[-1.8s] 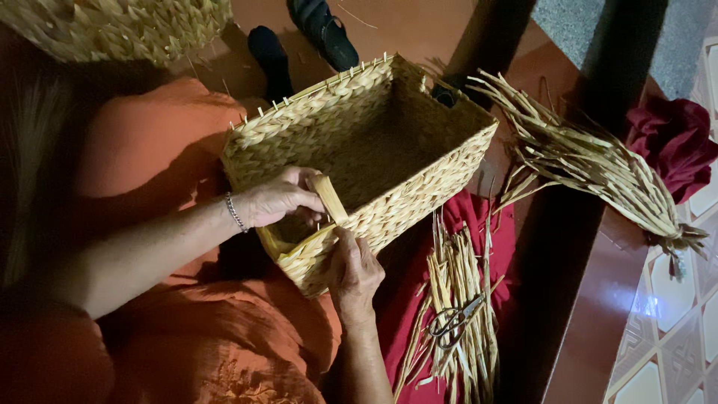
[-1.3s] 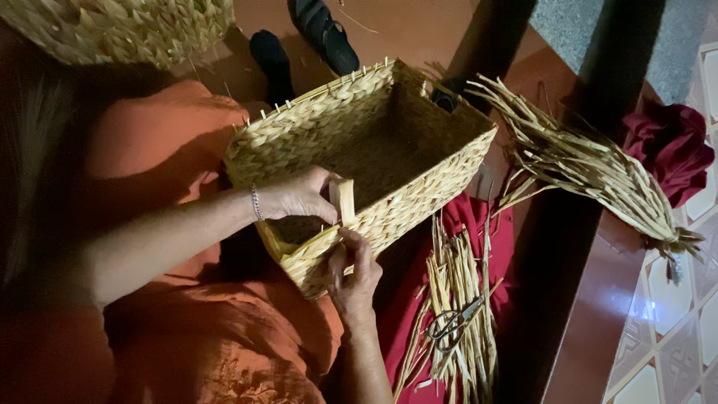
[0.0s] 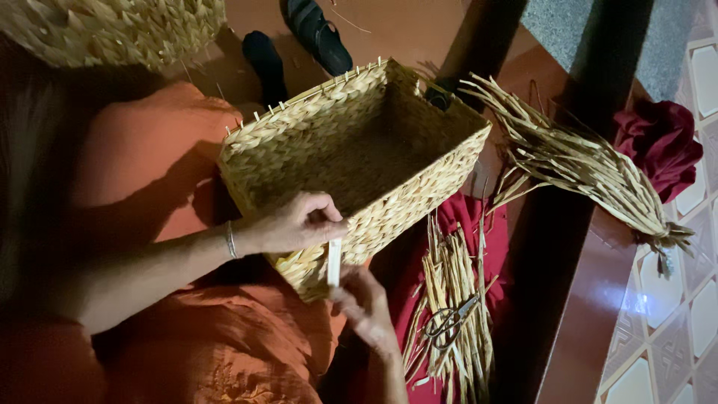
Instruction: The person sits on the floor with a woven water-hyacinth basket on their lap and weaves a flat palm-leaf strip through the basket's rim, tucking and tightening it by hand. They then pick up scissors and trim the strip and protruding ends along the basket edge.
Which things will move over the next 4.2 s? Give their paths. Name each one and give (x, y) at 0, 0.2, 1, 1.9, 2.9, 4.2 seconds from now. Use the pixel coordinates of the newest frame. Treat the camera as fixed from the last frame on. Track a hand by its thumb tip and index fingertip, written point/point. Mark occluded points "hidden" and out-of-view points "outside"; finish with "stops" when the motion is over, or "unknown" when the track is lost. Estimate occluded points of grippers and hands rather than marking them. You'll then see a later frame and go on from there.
flat palm-leaf strip: (334, 261) (337, 239) (330, 255) (308, 181) (321, 210) (329, 204)
left hand: (344, 233)/(342, 225) (331, 240)/(333, 222) (328, 237)/(328, 232) (326, 205)/(322, 216) (296, 206)/(300, 199) (324, 225)/(334, 213)
right hand: (339, 289)/(336, 283) (340, 254)/(334, 268) (326, 273)/(313, 275) (338, 221)/(337, 218) (333, 236)/(353, 202) (332, 236)/(338, 235)

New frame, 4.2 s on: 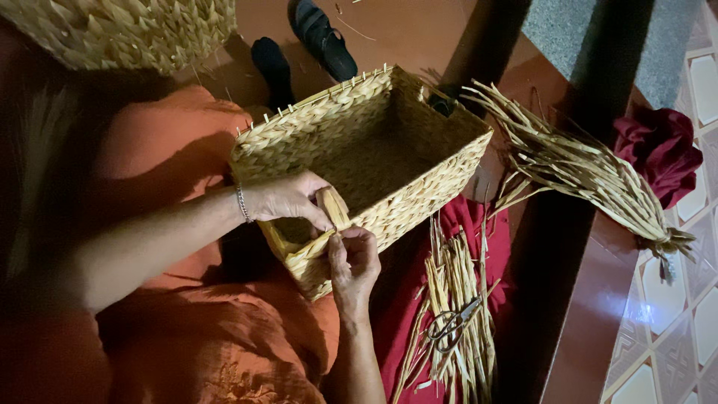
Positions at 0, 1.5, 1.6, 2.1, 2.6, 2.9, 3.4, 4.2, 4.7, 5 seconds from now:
flat palm-leaf strip: (333, 206) (324, 268) (330, 270) (323, 257) (329, 256) (331, 266) (312, 204) (323, 221) (327, 227) (329, 228)
left hand: (328, 227)/(338, 215) (318, 251)/(334, 233) (318, 251)/(334, 230) (321, 250)/(328, 232) (326, 246)/(325, 242) (320, 260)/(339, 226) (323, 213)/(316, 162) (311, 218)/(320, 212) (320, 242)/(327, 226) (319, 245)/(330, 228)
right hand: (336, 238)/(342, 238) (328, 311)/(327, 312) (357, 292)/(340, 297) (315, 270)/(309, 291) (317, 276)/(319, 279) (333, 273)/(317, 281) (336, 234)/(337, 218) (320, 265)/(324, 244) (318, 262)/(324, 249) (320, 262)/(329, 251)

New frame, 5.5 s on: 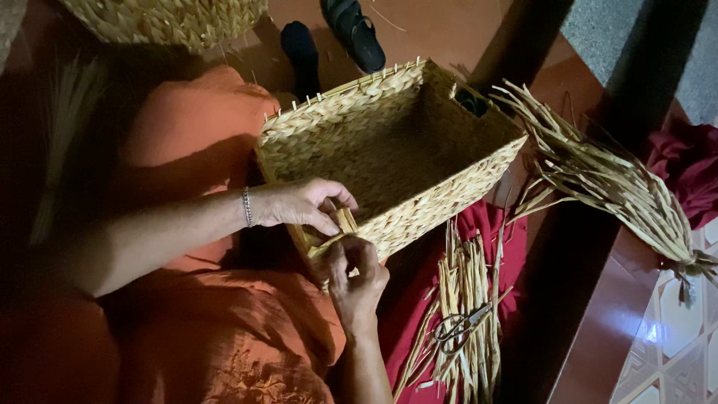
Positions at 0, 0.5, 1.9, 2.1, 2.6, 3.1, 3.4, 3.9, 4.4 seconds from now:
flat palm-leaf strip: (346, 220) (335, 261) (336, 237) (323, 226) (331, 231) (333, 232) (337, 229) (335, 233) (334, 237)
left hand: (334, 235)/(352, 213) (331, 249)/(341, 234) (328, 240)/(326, 237) (325, 230)/(330, 218) (322, 223)/(317, 218) (312, 229)/(321, 226) (329, 223)/(337, 219) (328, 237)/(336, 228) (322, 242)/(332, 232)
right hand: (340, 248)/(342, 246) (343, 289)/(339, 291) (348, 247)/(343, 248) (348, 239)/(358, 215) (334, 264)/(336, 242) (327, 260)/(331, 245) (330, 261)/(331, 246) (336, 255)/(338, 246) (335, 251)/(339, 253)

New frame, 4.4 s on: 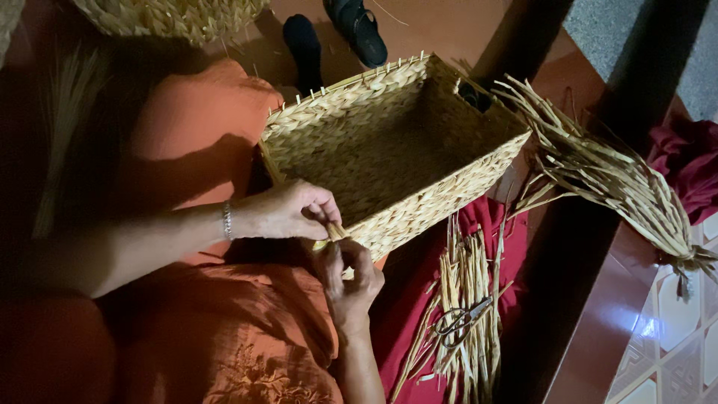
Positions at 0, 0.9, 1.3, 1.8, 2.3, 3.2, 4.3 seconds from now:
flat palm-leaf strip: (335, 231) (328, 250) (333, 252) (325, 234) stops
left hand: (324, 236)/(334, 226) (318, 252)/(331, 236) (310, 256)/(338, 238) (327, 231)/(333, 219) (327, 234)/(324, 222) (330, 236)/(353, 206) (324, 228)/(337, 204)
right hand: (337, 245)/(341, 246) (322, 260)/(316, 265) (327, 258)/(327, 268) (340, 258)/(338, 261) (329, 254)/(335, 241) (329, 253)/(334, 241) (322, 247)/(328, 239)

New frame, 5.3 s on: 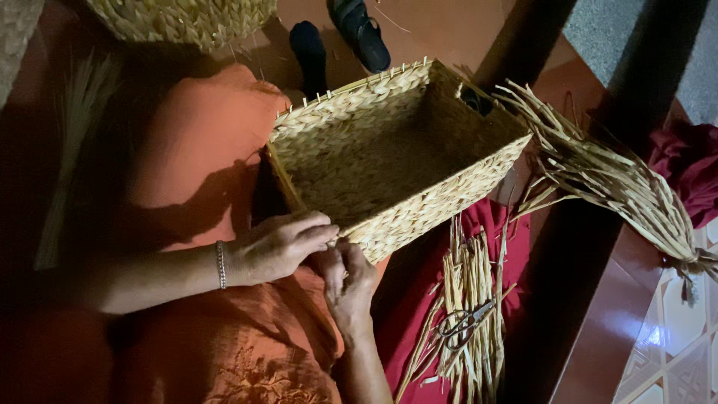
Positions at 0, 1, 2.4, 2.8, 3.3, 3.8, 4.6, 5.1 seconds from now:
rectangular woven water-hyacinth basket: (396, 165) (387, 162) (381, 159) (357, 155) (367, 151) (369, 136) stops
metal scissors: (467, 321) (467, 321) (467, 321) (467, 321) (454, 319) (456, 344) (404, 235) (408, 228)
left hand: (321, 248)/(334, 231) (325, 234)/(311, 231) (336, 238)/(313, 224) (326, 236)/(306, 224) (317, 184)/(313, 189) (352, 183)/(349, 186) (353, 207)/(340, 180) (353, 209)/(340, 186)
right hand: (337, 252)/(336, 255) (331, 243)/(339, 225) (351, 245)/(354, 248) (395, 278)/(394, 277) (431, 323)/(448, 330) (446, 328)/(464, 330) (360, 278)/(399, 247) (360, 271)/(400, 239)

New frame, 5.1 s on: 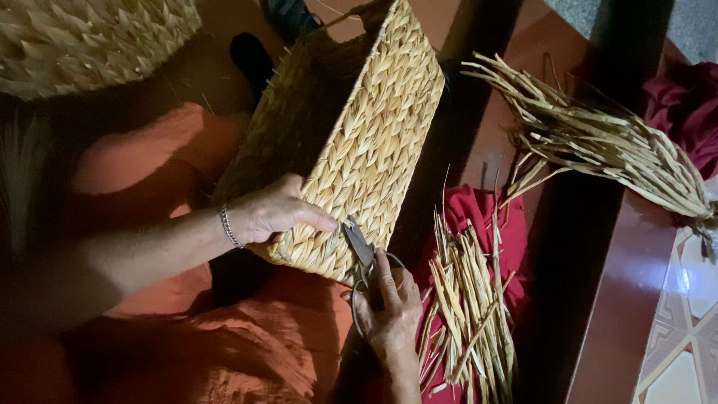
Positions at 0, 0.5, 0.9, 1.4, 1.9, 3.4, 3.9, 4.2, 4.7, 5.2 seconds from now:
rectangular woven water-hyacinth basket: (334, 148) (333, 149) (329, 151) (326, 154) (325, 160) (326, 168) stops
metal scissors: (367, 261) (358, 260) (422, 283) (479, 311) (455, 267) (389, 159) (391, 155) (385, 155) stops
left hand: (329, 225)/(315, 200) (329, 229)/(329, 210) (324, 216)/(335, 213) (334, 113)/(321, 124) (356, 104)/(343, 115) (361, 131)/(361, 133) (357, 130)/(354, 139) stops
right hand: (346, 291)/(381, 251) (341, 283)/(375, 245) (408, 283)/(430, 267) (463, 315)/(475, 312) (435, 277)/(456, 262) (376, 176)/(400, 148) (371, 180)/(403, 142) (376, 177)/(399, 144) (366, 177)/(391, 147) (359, 177)/(395, 135)

